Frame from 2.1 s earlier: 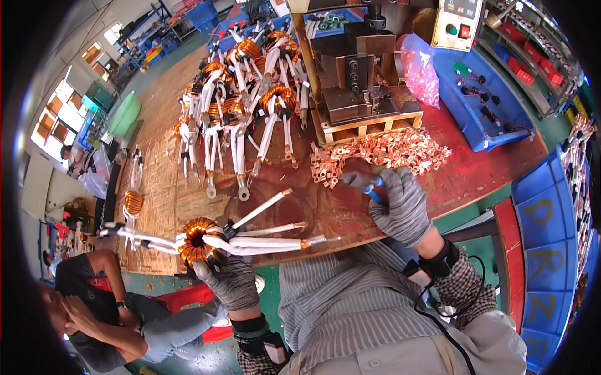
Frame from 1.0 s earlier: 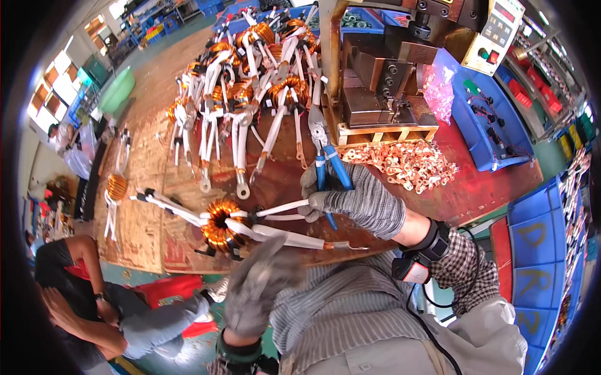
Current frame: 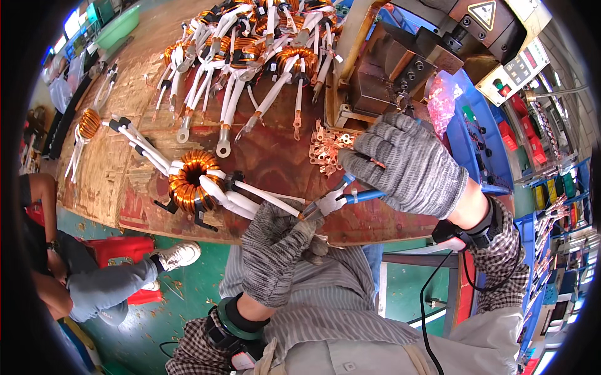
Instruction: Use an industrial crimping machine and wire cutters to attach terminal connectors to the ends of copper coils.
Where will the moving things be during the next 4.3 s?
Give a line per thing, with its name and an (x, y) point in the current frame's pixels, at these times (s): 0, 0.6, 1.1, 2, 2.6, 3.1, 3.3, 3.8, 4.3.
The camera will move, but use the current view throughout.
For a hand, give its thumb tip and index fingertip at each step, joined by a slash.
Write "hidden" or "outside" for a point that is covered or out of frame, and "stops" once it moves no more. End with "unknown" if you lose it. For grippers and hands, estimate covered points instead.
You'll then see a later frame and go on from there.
blue-handled wire cutters: (340, 197) (338, 195) (336, 197) (336, 211) (323, 206) (330, 205) stops
right hand: (370, 174)/(349, 150) (364, 178)/(339, 153) (368, 173)/(338, 157) (356, 217)/(354, 200) (353, 185)/(330, 162) (357, 191)/(337, 170) (338, 217)/(336, 189) (359, 189)/(340, 168) (362, 188)/(340, 166)

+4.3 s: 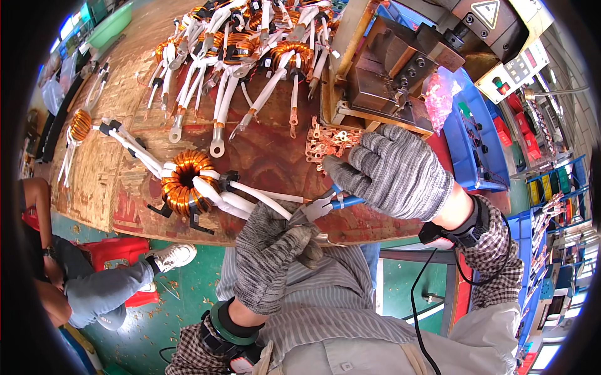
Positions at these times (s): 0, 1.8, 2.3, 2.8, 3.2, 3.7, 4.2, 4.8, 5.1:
copper coil with white leads: (189, 183) (235, 198) (236, 199) (237, 198) (237, 199) (236, 198) (238, 197) (247, 199) (190, 175)
blue-handled wire cutters: (330, 202) (308, 121) (305, 121) (302, 120) (303, 127) (306, 123) (302, 118) (327, 97) (317, 114)
left hand: (302, 234)/(301, 212) (255, 120)/(261, 118) (257, 118)/(261, 118) (257, 121)/(262, 117) (254, 121)/(260, 116) (256, 116)/(262, 116) (255, 119)/(262, 118) (271, 143)/(274, 131) (271, 159)/(268, 139)
right hand: (362, 187)/(339, 164) (327, 130)/(341, 97) (320, 130)/(337, 95) (318, 129)/(335, 95) (311, 147)/(321, 126) (324, 138)/(334, 93) (323, 135)/(327, 90) (311, 125)/(298, 122) (301, 152)/(297, 135)

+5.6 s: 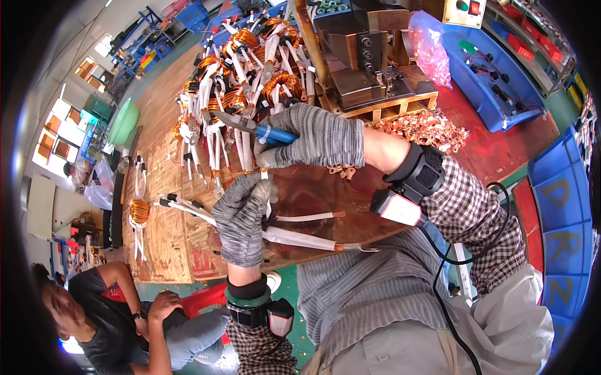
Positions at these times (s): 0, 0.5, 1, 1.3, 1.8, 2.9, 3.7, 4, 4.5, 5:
blue-handled wire cutters: (261, 132) (291, 155) (290, 155) (296, 153) (293, 154) (293, 153) (293, 156) (293, 158) (293, 161) (293, 156)
left hand: (263, 184)/(264, 178) (257, 181)/(257, 171) (257, 180)/(258, 170) (259, 180)/(260, 173) (258, 180)/(257, 171) stops
right hand: (265, 167)/(266, 150) (317, 150)/(305, 120) (309, 143)/(309, 127) (311, 142)/(309, 124) (315, 143)/(309, 125) (319, 150)/(307, 120) (308, 150)/(309, 128) (316, 149)/(313, 133) (313, 158)/(310, 142) (315, 151)/(311, 130)

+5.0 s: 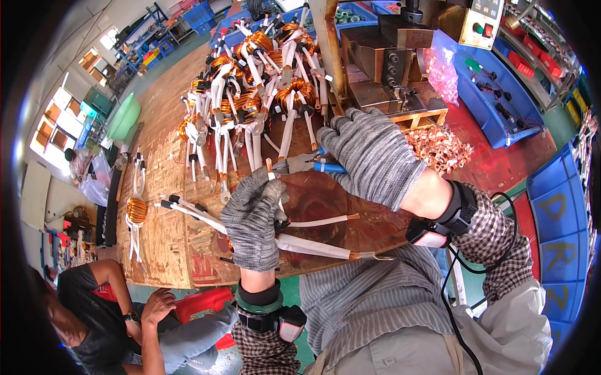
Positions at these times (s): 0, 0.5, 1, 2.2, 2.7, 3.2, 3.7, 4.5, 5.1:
copper coil with white leads: (285, 242) (284, 242) (285, 243) (245, 233) (252, 225) (257, 224) (248, 233) (245, 254) (289, 149)
blue-handled wire cutters: (314, 163) (313, 163) (316, 168) (212, 6) outside hidden hidden hidden hidden
left hand: (277, 184)/(272, 174) (276, 184)/(270, 172) (277, 187)/(270, 174) (325, 201)/(325, 189) (335, 206)/(338, 189) (352, 219)/(354, 201) (199, 268)/(195, 251) (230, 280)/(235, 251) (221, 215)/(297, 131)
right hand: (336, 159)/(334, 138) (339, 150)/(336, 139) (340, 168)/(333, 147) outside/(236, 12) outside outside (286, 162)/(303, 142) (328, 293)/(315, 259) (423, 179)/(422, 171)

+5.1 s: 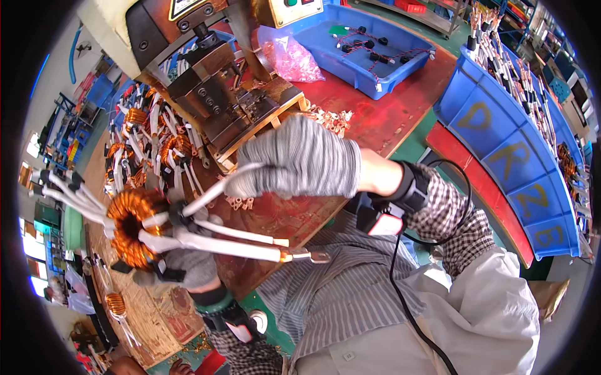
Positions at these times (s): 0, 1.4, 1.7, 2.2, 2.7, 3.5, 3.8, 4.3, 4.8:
copper coil with white leads: (141, 228) (152, 191) (154, 189) (163, 188) (161, 186) (163, 186) (162, 188) (155, 192) (154, 194)
copper ring terminal: hidden (246, 132) (238, 134) (241, 115) (235, 113) (228, 123) (234, 132) (246, 147) (273, 241)
left hand: (137, 285)/(146, 210) (143, 222)/(154, 179) (145, 218)/(156, 178) (153, 210)/(163, 177) (155, 202)/(165, 173) (154, 202)/(166, 171) (155, 200)/(165, 173) (145, 225)/(158, 179) (151, 243)/(163, 173)
right hand: (242, 197)/(260, 182) (259, 121)/(258, 128) (249, 127)/(241, 129) (249, 111)/(241, 112) (243, 106)/(240, 103) (243, 100)/(245, 99) (251, 85)/(252, 82) (256, 119)/(260, 131) (245, 137)/(249, 142)

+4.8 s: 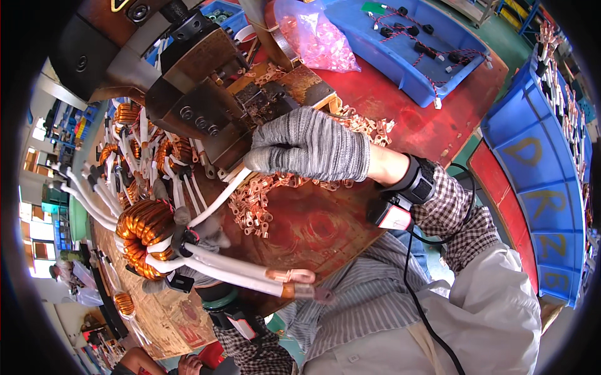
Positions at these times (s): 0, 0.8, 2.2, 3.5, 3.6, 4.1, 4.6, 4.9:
copper coil with white leads: (148, 238) (145, 249) (149, 246) (148, 224) (147, 219) stops
copper ring terminal: (293, 276) (282, 251) (293, 259) (249, 175) (244, 169) (226, 167) (226, 169) (232, 166)
copper ring terminal: hidden (266, 152) (250, 172) (244, 127) (242, 123) hidden hidden hidden
left hand: (156, 285)/(158, 195) (145, 256)/(149, 208) (149, 236)/(150, 211) (150, 243)/(159, 196) (148, 234)/(155, 196) (138, 258)/(151, 191) (135, 262)/(149, 190) (137, 259)/(153, 185)
right hand: (261, 163)/(266, 161) (293, 177)/(293, 172) (261, 165)/(254, 163) (250, 119)/(245, 114) (253, 112)/(249, 107) (247, 112)/(244, 110) (280, 63)/(281, 65) (298, 46)/(299, 49)

